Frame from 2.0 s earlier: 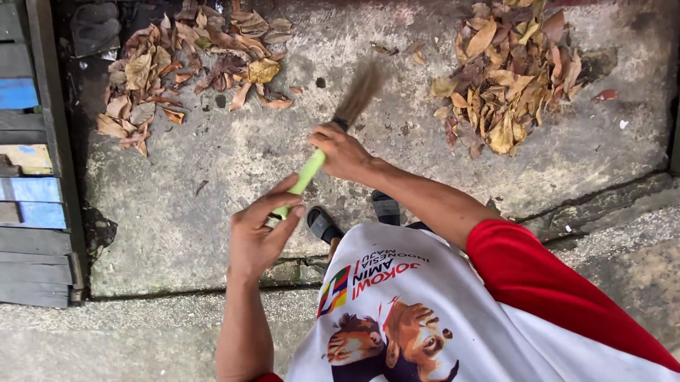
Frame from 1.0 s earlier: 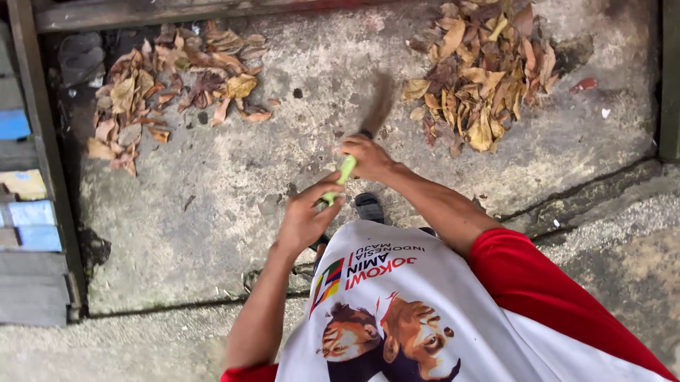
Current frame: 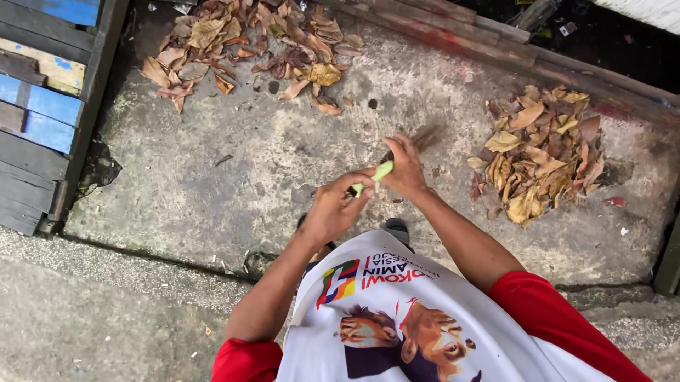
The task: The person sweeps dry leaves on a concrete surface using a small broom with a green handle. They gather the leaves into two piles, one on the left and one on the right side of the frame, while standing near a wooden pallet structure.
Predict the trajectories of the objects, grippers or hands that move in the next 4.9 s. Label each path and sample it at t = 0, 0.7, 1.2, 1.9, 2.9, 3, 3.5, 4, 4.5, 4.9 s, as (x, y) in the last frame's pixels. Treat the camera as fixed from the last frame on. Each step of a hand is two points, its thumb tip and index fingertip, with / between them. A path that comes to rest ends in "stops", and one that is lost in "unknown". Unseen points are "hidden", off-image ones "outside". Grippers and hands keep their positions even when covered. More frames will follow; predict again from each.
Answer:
small broom with green handle: (395, 161) (310, 125) (289, 114) (301, 119) (408, 143) (407, 143) (446, 167) (442, 159) (403, 161) (380, 174)
broad yellow dry leaf: (325, 74) (325, 74) (325, 74) (325, 74) (447, 107) (447, 109) (490, 129) (483, 154) stops
left hand: (375, 191)/(375, 182) (283, 178)/(280, 174) (264, 186)/(259, 182) (276, 197)/(271, 192) (390, 200)/(391, 192) (386, 209)/(384, 200) (429, 219)/(429, 212) (443, 229)/(441, 219) (390, 247)/(390, 237) (356, 229)/(355, 221)
right hand: (372, 168)/(384, 140) (307, 142)/(304, 133) (274, 141)/(275, 125) (279, 141)/(284, 132) (377, 158)/(380, 151) (369, 160)/(375, 151) (411, 175)/(412, 168) (396, 171)/(403, 163) (366, 173)/(370, 162) (364, 186)/(362, 182)

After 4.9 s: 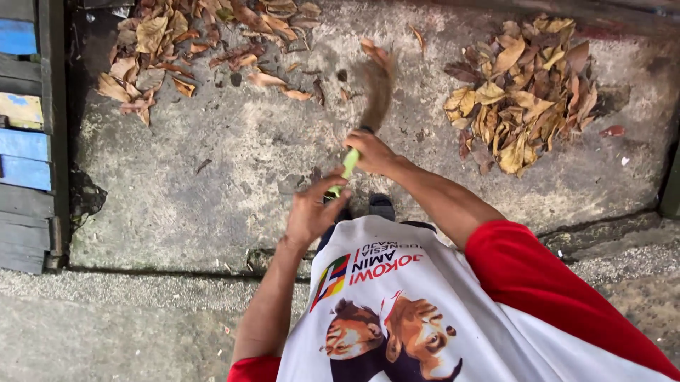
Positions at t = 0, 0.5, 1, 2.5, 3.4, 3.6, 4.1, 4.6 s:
small broom with green handle: (362, 136) (366, 100) (437, 110) (332, 142) (286, 151) (330, 160) (272, 173) (337, 173)
left hand: (347, 192)/(344, 184) (356, 173)/(353, 167) (420, 178)/(421, 167) (317, 233)/(315, 223) (271, 240)/(267, 234) (310, 219)/(308, 211) (256, 285)/(251, 277) (317, 255)/(313, 243)
right hand: (352, 155)/(349, 151) (344, 124)/(344, 117) (397, 132)/(401, 121) (313, 164)/(311, 154) (276, 171)/(273, 164) (321, 175)/(319, 173) (268, 198)/(258, 191) (327, 191)/(325, 183)

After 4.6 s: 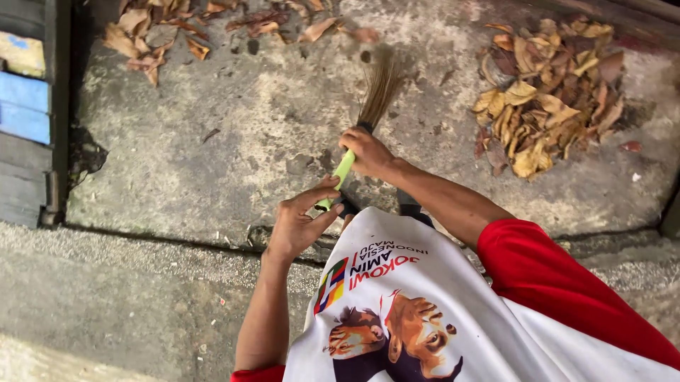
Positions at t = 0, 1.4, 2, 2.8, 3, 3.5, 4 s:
small broom with green handle: (361, 134) (556, 106) (549, 108) (482, 109) (479, 127) (379, 94) (374, 101)
left hand: (339, 207)/(337, 195) (562, 149)/(567, 138) (546, 177)/(554, 170) (472, 181)/(480, 167) (460, 175)/(465, 162) (385, 173)/(385, 168) (364, 158)/(363, 155)
right hand: (345, 157)/(344, 149) (510, 119)/(511, 115) (484, 129)/(490, 120) (433, 132)/(439, 122) (448, 143)/(447, 137) (353, 120)/(352, 107) (355, 125)/(355, 115)

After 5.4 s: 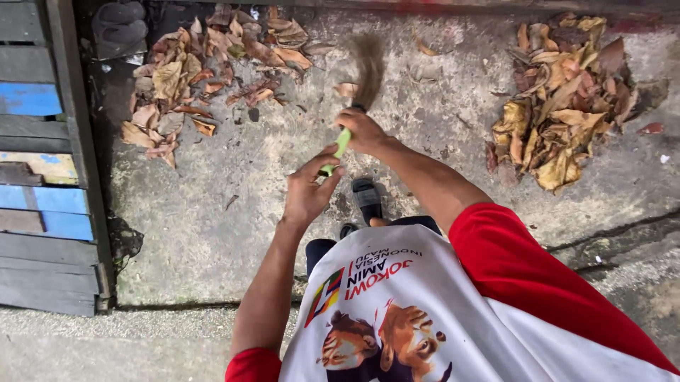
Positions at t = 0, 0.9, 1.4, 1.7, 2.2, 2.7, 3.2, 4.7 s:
small broom with green handle: (354, 117) (425, 113) (362, 147) (403, 138) (414, 142) (431, 147) (439, 166) (304, 164)
oval orange dry leaf: hidden hidden hidden hidden hidden (315, 73) (315, 73) (308, 87)
left hand: (343, 168)/(339, 162) (399, 165)/(400, 157) (350, 202)/(346, 194) (370, 205)/(368, 197) (402, 193)/(401, 183) (420, 225)/(420, 211) (421, 216)/(418, 206) (286, 227)/(281, 222)
right hand: (344, 135)/(342, 131) (398, 127)/(401, 119) (348, 163)/(346, 161) (385, 153)/(380, 145) (397, 156)/(396, 153) (400, 158)/(395, 157) (421, 168)/(415, 162) (301, 176)/(297, 174)

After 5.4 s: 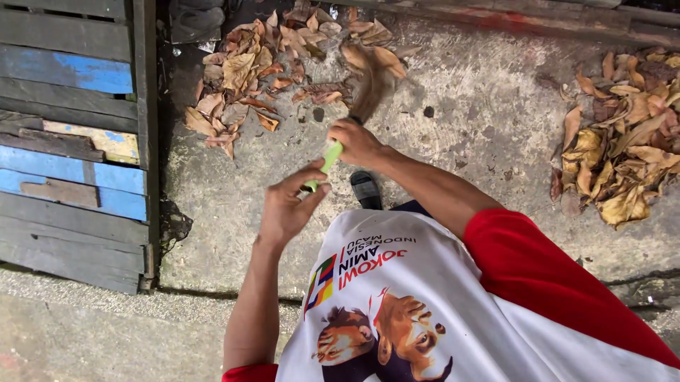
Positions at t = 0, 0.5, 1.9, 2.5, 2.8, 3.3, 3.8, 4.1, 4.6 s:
small broom with green handle: (350, 127) (329, 121) (357, 150) (369, 123) (398, 139) (390, 146) (444, 125) (484, 122) (473, 97)
oval orange dry leaf: (390, 62) (454, 84) (454, 84) (454, 84) (445, 75) (495, 58) stops
left hand: (328, 186)/(324, 180) (312, 182)/(307, 177) (349, 203)/(345, 196) (361, 187)/(360, 182) (385, 191)/(383, 185) (381, 200)/(378, 191) (438, 193)/(438, 186) (478, 167)/(480, 158) (469, 156)/(470, 148)
right hand: (338, 148)/(335, 144) (314, 141)/(309, 137) (347, 167)/(342, 164) (353, 144)/(351, 140) (382, 159)/(379, 155) (373, 164)/(373, 161) (415, 147)/(413, 141) (456, 142)/(454, 139) (441, 120)/(438, 116)

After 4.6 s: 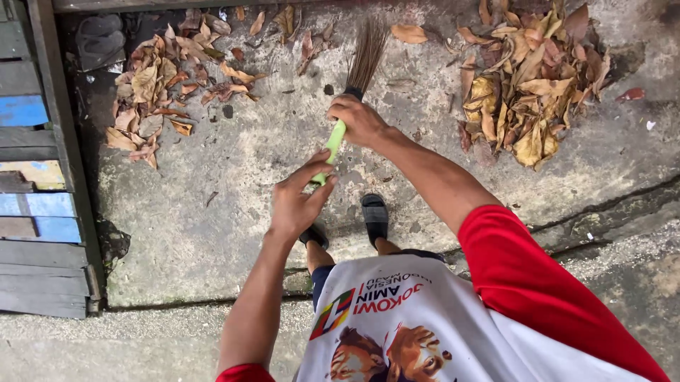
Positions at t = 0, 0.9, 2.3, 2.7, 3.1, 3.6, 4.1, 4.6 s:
small broom with green handle: (348, 104) (329, 147) (279, 159) (223, 157) (267, 156) (238, 160) (291, 160) (349, 164)
left hand: (334, 176)/(332, 169) (300, 206)/(297, 199) (255, 221)/(250, 210) (186, 250)/(179, 244) (241, 223)/(235, 212) (218, 242)/(211, 236) (246, 242)/(241, 235) (318, 231)/(314, 222)
right hand: (340, 124)/(334, 121) (333, 161)/(328, 161) (291, 171)/(283, 168) (240, 172)/(232, 164) (277, 166)/(272, 165) (249, 172)/(244, 168) (296, 170)/(290, 166) (345, 177)/(338, 175)

